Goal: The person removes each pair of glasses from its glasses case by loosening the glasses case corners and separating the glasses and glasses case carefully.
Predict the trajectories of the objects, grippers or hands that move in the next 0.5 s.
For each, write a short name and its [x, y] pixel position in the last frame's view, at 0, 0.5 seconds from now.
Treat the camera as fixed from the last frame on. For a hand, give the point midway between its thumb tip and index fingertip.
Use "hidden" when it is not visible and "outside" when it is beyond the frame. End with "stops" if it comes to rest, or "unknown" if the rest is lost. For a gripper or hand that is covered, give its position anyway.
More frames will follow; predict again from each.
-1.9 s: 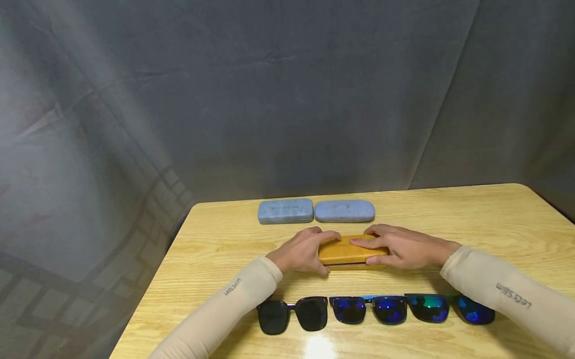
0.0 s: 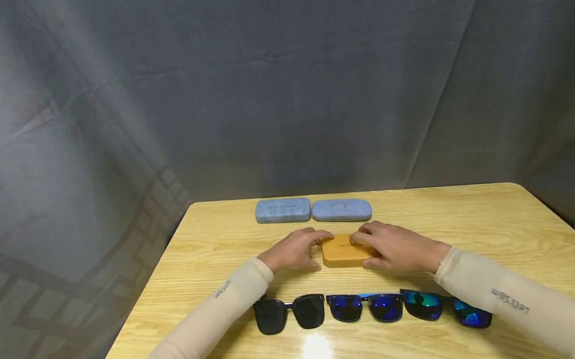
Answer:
orange glasses case: [356, 249] [382, 242]
left hand: [332, 256] [325, 266]
right hand: [362, 256] [393, 249]

